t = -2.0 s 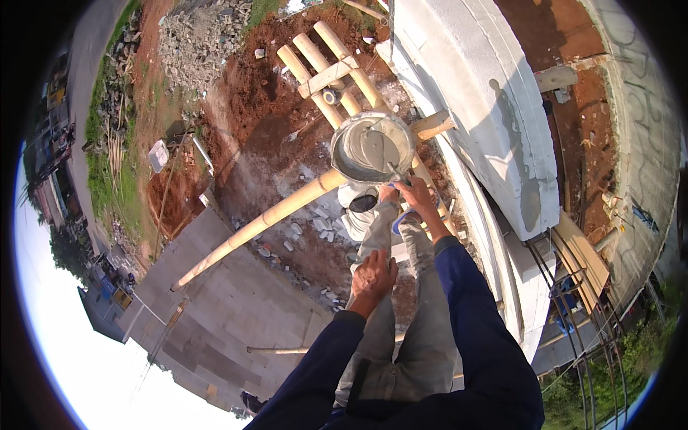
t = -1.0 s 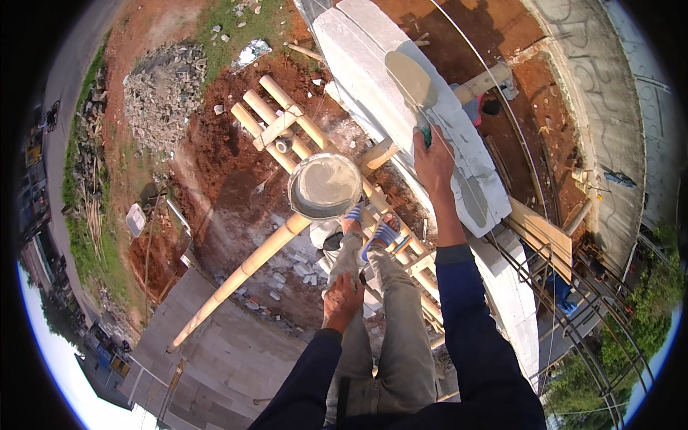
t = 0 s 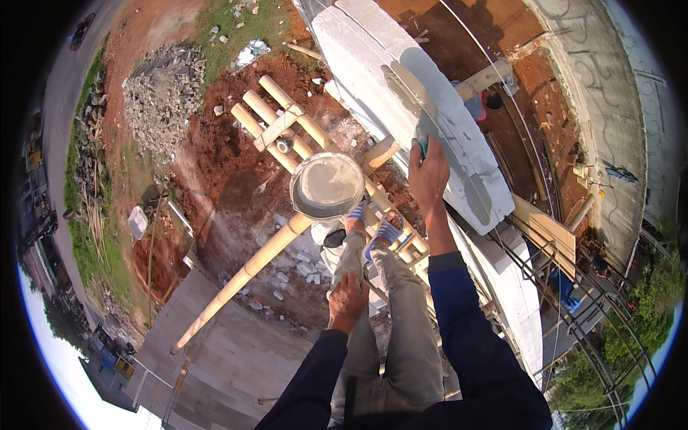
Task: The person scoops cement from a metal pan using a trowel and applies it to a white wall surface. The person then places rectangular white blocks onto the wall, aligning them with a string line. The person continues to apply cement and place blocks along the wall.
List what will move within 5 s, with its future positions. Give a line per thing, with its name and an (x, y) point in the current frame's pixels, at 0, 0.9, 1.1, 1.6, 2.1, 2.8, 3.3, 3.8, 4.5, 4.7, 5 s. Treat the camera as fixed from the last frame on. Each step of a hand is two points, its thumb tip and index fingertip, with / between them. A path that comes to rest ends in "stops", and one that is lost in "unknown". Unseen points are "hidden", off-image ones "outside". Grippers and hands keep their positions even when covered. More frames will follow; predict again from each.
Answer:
round-bladed trowel with green handle: (411, 99) (335, 182) (331, 187) (354, 196) (491, 205) (466, 156) (491, 189) (497, 201) (487, 195) (506, 191) (486, 195)
right hand: (417, 143)/(429, 135) (342, 204)/(348, 203) (340, 203)/(350, 203) (372, 227)/(377, 223) (486, 245)/(491, 246) (459, 197)/(471, 193) (471, 220)/(474, 221) (484, 221)/(474, 227) (482, 221)/(478, 232) (491, 212)/(486, 221) (479, 220)/(474, 227)

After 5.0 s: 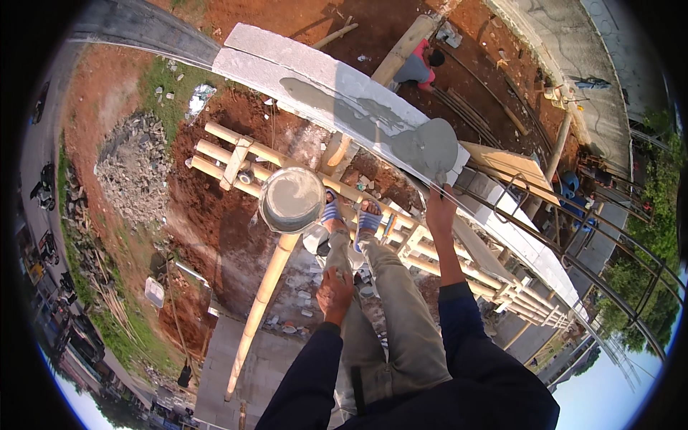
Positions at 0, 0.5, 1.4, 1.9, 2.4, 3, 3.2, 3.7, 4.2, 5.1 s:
round-bladed trowel with green handle: (436, 154) (450, 160) (365, 106) (394, 114) (397, 149) (337, 83) (341, 85) (363, 120) (442, 173) (357, 118)
right hand: (437, 181)/(437, 190) (435, 180)/(432, 187) (378, 140)/(387, 134) (390, 157)/(396, 156) (390, 174)/(386, 182) (341, 120)/(352, 118) (338, 123)/(344, 125) (364, 157)/(366, 166) (430, 197)/(424, 204) (351, 151)/(354, 157)

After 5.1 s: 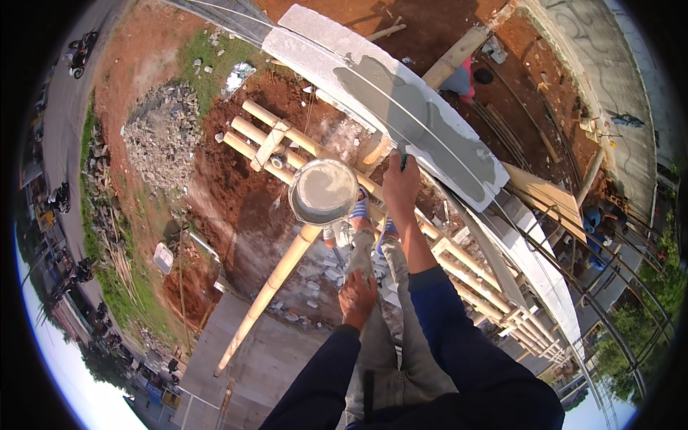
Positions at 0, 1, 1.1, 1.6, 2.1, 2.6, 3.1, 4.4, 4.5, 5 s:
round-bladed trowel with green handle: (405, 121) (462, 189) (458, 175) (372, 83) (458, 155) (404, 174) (411, 118) (345, 166) (328, 187) (342, 188)
right hand: (396, 154)/(397, 160) (448, 207)/(438, 211) (443, 194)/(431, 200) (359, 106)/(351, 117) (446, 175)/(442, 185) (412, 211)/(417, 212) (412, 162)/(421, 156) (363, 195)/(369, 188) (350, 203)/(355, 196) (353, 205)/(358, 201)

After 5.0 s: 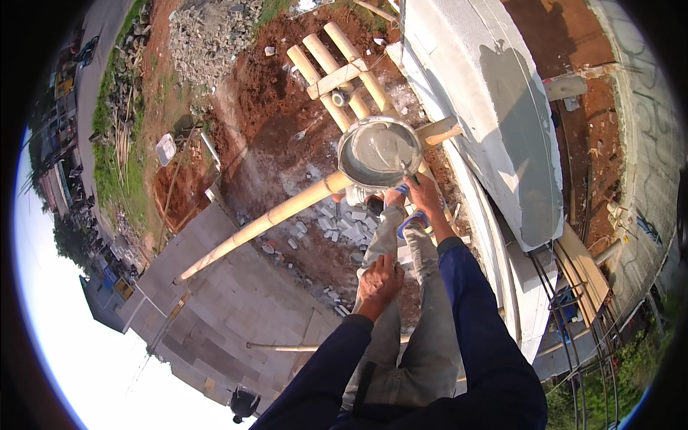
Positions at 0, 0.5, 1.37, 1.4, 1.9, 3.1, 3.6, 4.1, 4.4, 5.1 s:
round-bladed trowel with green handle: (398, 157) (474, 167) (508, 50) (509, 52) (525, 60) (511, 86) (533, 220) (529, 183) (537, 234) (541, 217)
right hand: (402, 179)/(407, 178) (479, 215)/(474, 214) (504, 90)/(517, 88) (505, 94)/(518, 91) (508, 102)/(514, 103) (501, 113)/(493, 122) (518, 231)/(508, 233) (511, 204)/(499, 210) (519, 243)/(508, 247) (527, 234)/(520, 238)

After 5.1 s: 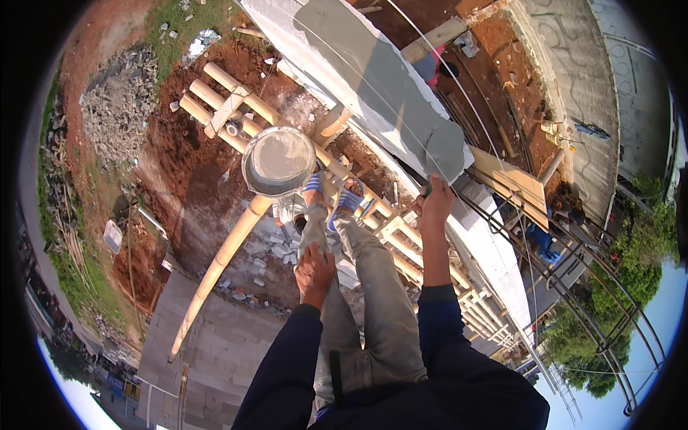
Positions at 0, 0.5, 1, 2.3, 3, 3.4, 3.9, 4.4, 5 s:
round-bladed trowel with green handle: (443, 155) (446, 175) (416, 138) (438, 167) (364, 71) (445, 176) (327, 68) (318, 95) (323, 147)
right hand: (436, 176)/(432, 182) (430, 200)/(425, 206) (407, 164)/(396, 171) (426, 184)/(415, 190) (347, 98)/(345, 110) (434, 190)/(423, 195) (330, 103)/(321, 114) (328, 131)/(341, 130) (340, 181)/(344, 172)

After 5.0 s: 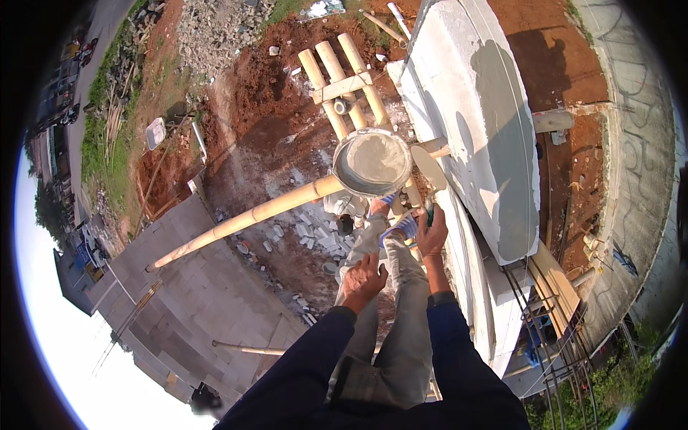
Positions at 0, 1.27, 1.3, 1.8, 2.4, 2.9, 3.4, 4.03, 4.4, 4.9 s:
round-bladed trowel with green handle: (429, 174) (387, 168) (387, 168) (387, 168) (387, 168) hidden hidden hidden hidden hidden
left hand: (382, 268)/(375, 259) (386, 268)/(370, 243) (386, 269)/(366, 244) (384, 263)/(378, 255) (345, 229)/(339, 227) (384, 197)/(387, 193) (402, 170)/(405, 172) (478, 262)/(471, 249) (464, 216)/(464, 212) (472, 239)/(469, 230)
right hand: (425, 210)/(432, 204) (417, 270)/(434, 266) (419, 269)/(434, 264) (458, 286)/(457, 279) (436, 316)/(437, 312) (395, 309)/(390, 306) (332, 279)/(328, 275) (346, 271)/(342, 264) (355, 302)/(359, 298) (367, 312)/(363, 311)

